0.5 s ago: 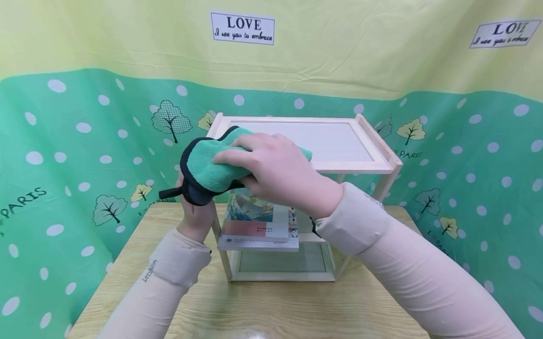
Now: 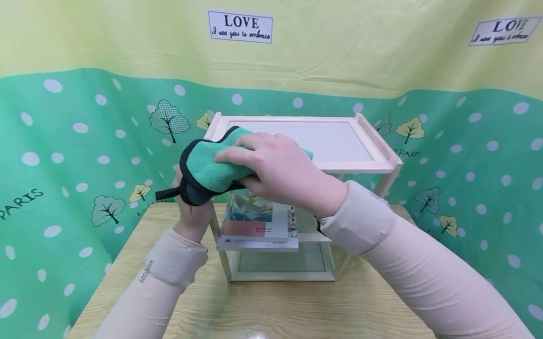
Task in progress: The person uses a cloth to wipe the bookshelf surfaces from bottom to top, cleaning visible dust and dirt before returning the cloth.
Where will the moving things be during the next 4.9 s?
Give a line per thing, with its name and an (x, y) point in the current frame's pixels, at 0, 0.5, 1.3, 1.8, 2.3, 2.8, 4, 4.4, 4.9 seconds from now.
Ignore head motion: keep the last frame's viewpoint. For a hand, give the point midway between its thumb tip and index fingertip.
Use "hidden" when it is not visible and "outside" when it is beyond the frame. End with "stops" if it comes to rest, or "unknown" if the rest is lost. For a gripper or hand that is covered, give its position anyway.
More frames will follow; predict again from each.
green cloth with black trim: (216, 165) (220, 166) (251, 165) (269, 164) (286, 163) (303, 162) (313, 159) (315, 158) (318, 158)
right hand: (225, 168) (230, 170) (260, 170) (277, 169) (293, 168) (312, 167) (318, 165) stops

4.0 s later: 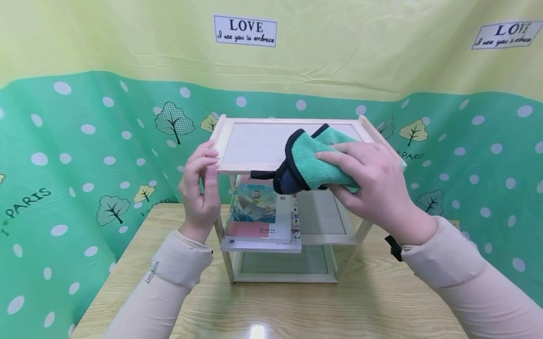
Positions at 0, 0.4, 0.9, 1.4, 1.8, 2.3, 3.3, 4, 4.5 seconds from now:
green cloth with black trim: (316, 160) (319, 159) (322, 159) (324, 158) (321, 149) (321, 138) (315, 128) (313, 126) (280, 130)
right hand: (322, 166) (324, 167) (324, 166) (327, 169) (330, 156) (334, 148) (330, 135) (326, 133) (293, 134)

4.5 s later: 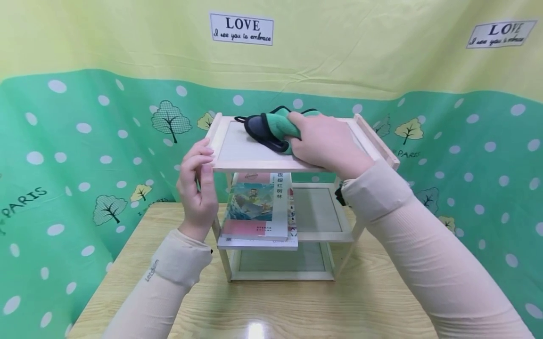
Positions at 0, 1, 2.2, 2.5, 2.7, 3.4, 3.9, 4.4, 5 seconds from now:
green cloth with black trim: (277, 128) (234, 133) (232, 147) (235, 145) (246, 147) (300, 150) (318, 152) (328, 163) (348, 180)
right hand: (290, 132) (241, 140) (239, 152) (239, 155) (258, 151) (306, 154) (326, 157) (330, 173) (351, 194)

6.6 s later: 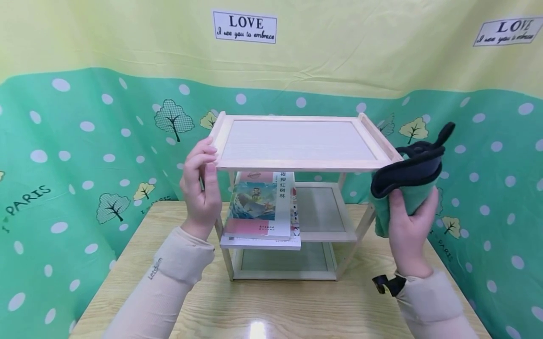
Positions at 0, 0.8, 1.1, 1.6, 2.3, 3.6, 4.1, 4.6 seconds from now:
green cloth with black trim: (407, 184) (397, 179) (397, 179) (394, 182) (385, 195) (373, 218) (373, 223) (372, 228)
right hand: (403, 178) (388, 169) (387, 169) (386, 173) (380, 191) (368, 215) (369, 219) (370, 224)

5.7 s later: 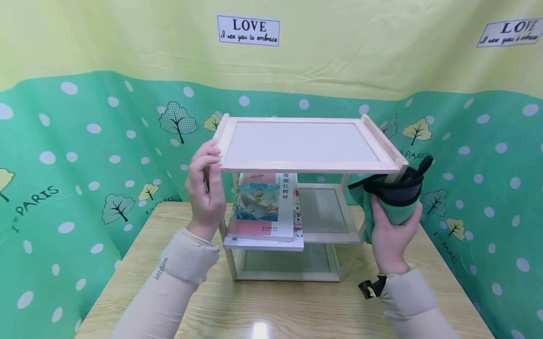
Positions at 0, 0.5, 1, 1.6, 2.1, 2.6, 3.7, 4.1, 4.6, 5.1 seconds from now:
green cloth with black trim: (394, 198) (409, 179) (406, 183) (398, 193) (388, 209) (381, 220) (377, 236) (377, 239) (374, 247) (369, 251)
right hand: (387, 192) (398, 172) (398, 175) (389, 187) (381, 202) (374, 214) (371, 233) (371, 235) (368, 241) (361, 247)

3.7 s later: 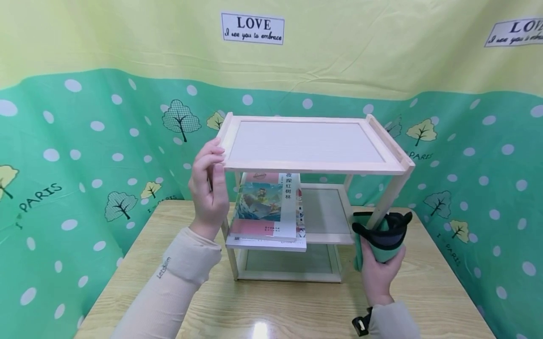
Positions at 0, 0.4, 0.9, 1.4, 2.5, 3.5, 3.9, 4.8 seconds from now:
green cloth with black trim: (381, 237) (380, 241) (378, 248) (372, 252) (367, 248) (367, 247) (367, 247) (356, 257)
right hand: (375, 234) (374, 237) (372, 242) (364, 248) (362, 240) (363, 240) (363, 240) (356, 251)

